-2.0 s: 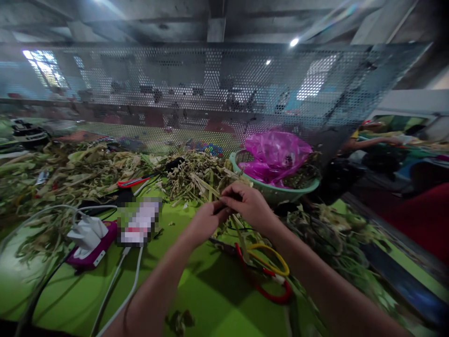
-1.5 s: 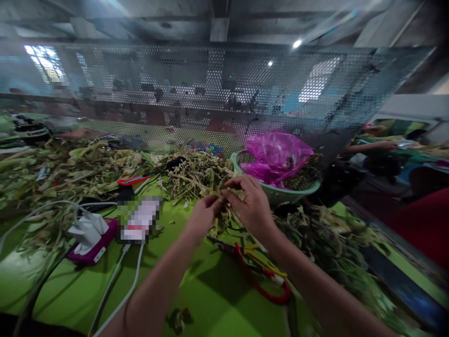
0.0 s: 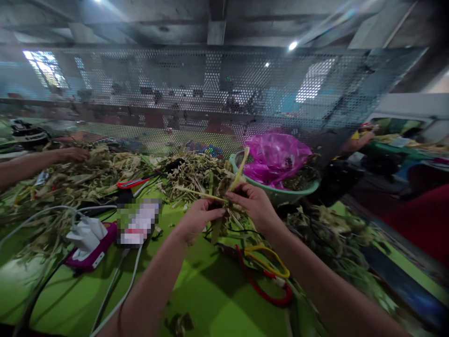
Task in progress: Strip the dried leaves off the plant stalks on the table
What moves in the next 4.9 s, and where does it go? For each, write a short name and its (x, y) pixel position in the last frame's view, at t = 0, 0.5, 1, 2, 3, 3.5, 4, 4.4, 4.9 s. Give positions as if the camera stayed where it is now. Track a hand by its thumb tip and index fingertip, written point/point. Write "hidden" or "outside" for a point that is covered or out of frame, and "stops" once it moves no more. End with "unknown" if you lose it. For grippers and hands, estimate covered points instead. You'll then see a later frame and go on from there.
plant stalk with dried leaves: (226, 200) (216, 194) (216, 196) (222, 200) (224, 198) (219, 197) (216, 197) (225, 202) (224, 208)
left hand: (231, 211)/(231, 205) (218, 197)/(217, 188) (220, 197)/(215, 191) (222, 201)/(218, 197) (221, 199)/(227, 195) (218, 197)/(218, 200) (215, 195)/(216, 198) (227, 205)/(229, 207) (235, 215)/(232, 218)
right hand: (227, 193)/(230, 195) (218, 205)/(225, 208) (216, 213)/(226, 223) (224, 199)/(226, 202) (226, 197)/(228, 201) (227, 199)/(227, 196) (220, 203)/(219, 207) (227, 193)/(229, 198) (224, 204)/(223, 205)

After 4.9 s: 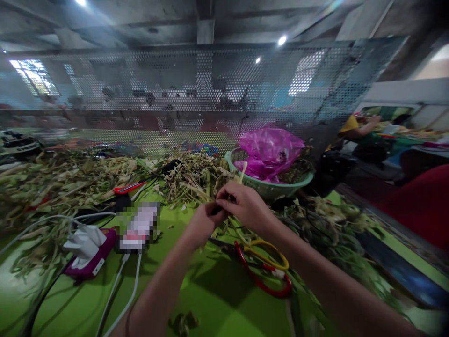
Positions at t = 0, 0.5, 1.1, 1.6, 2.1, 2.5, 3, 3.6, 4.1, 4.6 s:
plant stalk with dried leaves: (220, 206) (221, 203) (212, 196) (210, 193) (207, 194) (211, 194) (208, 194) (208, 200) (209, 195) (207, 195)
left hand: (231, 212)/(229, 216) (229, 206)/(229, 207) (212, 192)/(213, 195) (210, 193)/(209, 189) (206, 193)/(203, 191) (209, 192)/(207, 191) (210, 194)/(209, 196) (213, 200)/(212, 199) (208, 192)/(212, 189) (211, 195)/(212, 191)
right hand: (220, 202)/(219, 203) (222, 193)/(221, 192) (221, 200)/(223, 195) (213, 203)/(219, 208) (216, 207)/(217, 212) (221, 192)/(219, 191) (220, 189)/(225, 205) (214, 209)/(208, 210) (221, 199)/(219, 198) (217, 213)/(204, 212)

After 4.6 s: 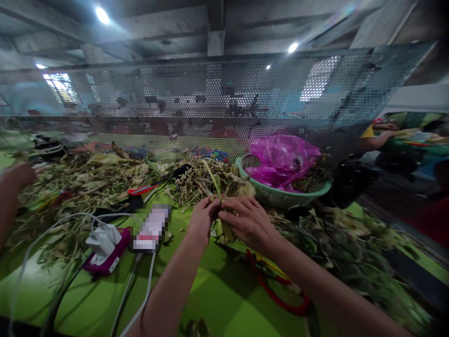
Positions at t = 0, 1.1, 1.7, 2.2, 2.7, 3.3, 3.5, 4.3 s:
plant stalk with dried leaves: (220, 200) (222, 202) (229, 206) (224, 203) (229, 203) (226, 203) stops
left hand: (224, 201)/(225, 197) (222, 201)/(221, 200) (231, 211)/(231, 210) (223, 203)/(225, 204) (227, 211)/(225, 205) (225, 210)/(223, 206) (225, 210)/(222, 208) (229, 212)/(227, 207)
right hand: (229, 219)/(217, 217) (232, 209)/(230, 211) (234, 199)/(235, 209) (228, 207)/(229, 211) (249, 189)/(247, 188) (238, 202)/(240, 206) stops

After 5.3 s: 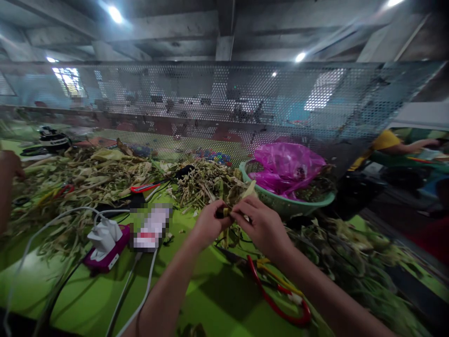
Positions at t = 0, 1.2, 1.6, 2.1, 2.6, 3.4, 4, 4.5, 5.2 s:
left hand: (236, 219)/(229, 216) (228, 205)/(222, 201) (229, 205)/(222, 203) (237, 212)/(235, 206) (229, 204)/(226, 203) (228, 204)/(222, 206) (230, 204)/(226, 207) (236, 209)/(237, 213) (234, 222)/(238, 221)
right hand: (235, 213)/(233, 214) (230, 215)/(232, 217) (232, 212)/(233, 213) (237, 205)/(240, 203) (226, 220)/(228, 219) (232, 213)/(229, 207) (238, 206)/(238, 205) (241, 200)/(241, 204) (242, 202)/(241, 192)

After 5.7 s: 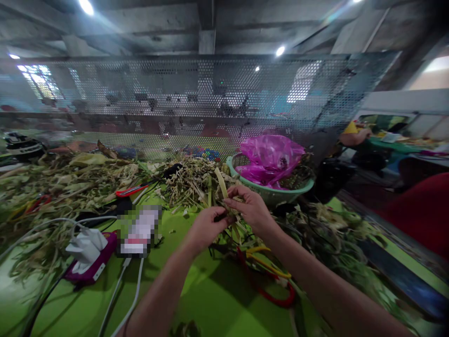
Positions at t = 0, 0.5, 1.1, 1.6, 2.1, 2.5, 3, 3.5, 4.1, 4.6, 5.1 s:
plant stalk with dried leaves: (227, 207) (225, 206) (209, 200) (209, 200) (204, 200) (213, 200) (212, 202) (220, 204) (223, 205) (224, 207) (216, 200)
left hand: (237, 219)/(229, 227) (229, 209)/(228, 215) (207, 195)/(207, 195) (210, 197)/(209, 193) (208, 196)/(209, 192) (214, 198)/(214, 201) unknown
right hand: (225, 199)/(228, 198) (231, 192)/(229, 191) (218, 207)/(220, 211) (210, 222)/(213, 231) (212, 216)/(217, 227) (224, 200)/(222, 199) (222, 199)/(223, 201) (225, 199)/(226, 201) (226, 196)/(233, 200) (223, 202)/(225, 203) (225, 199)/(224, 200)

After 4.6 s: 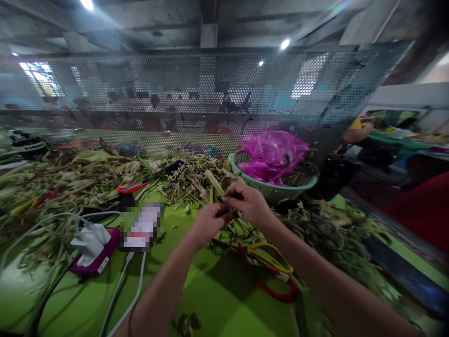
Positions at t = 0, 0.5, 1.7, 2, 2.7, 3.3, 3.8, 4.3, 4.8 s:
plant stalk with dried leaves: (225, 203) (217, 196) (211, 195) (209, 195) (215, 197) (221, 199) (210, 198) (212, 195) (214, 197)
left hand: (237, 216)/(238, 219) (218, 196)/(218, 196) (210, 193)/(207, 192) (207, 193)/(204, 191) (216, 198)/(215, 195) (225, 204)/(225, 202) (209, 194)/(210, 194) (203, 189)/(211, 191) (209, 193)/(212, 192)
right hand: (225, 199)/(226, 200) (226, 195)/(225, 196) (220, 209)/(220, 210) (218, 212)/(220, 216) (225, 196)/(224, 196) (225, 195)/(226, 196) (223, 213)/(208, 211) (225, 197)/(223, 196) (223, 197)/(220, 197)

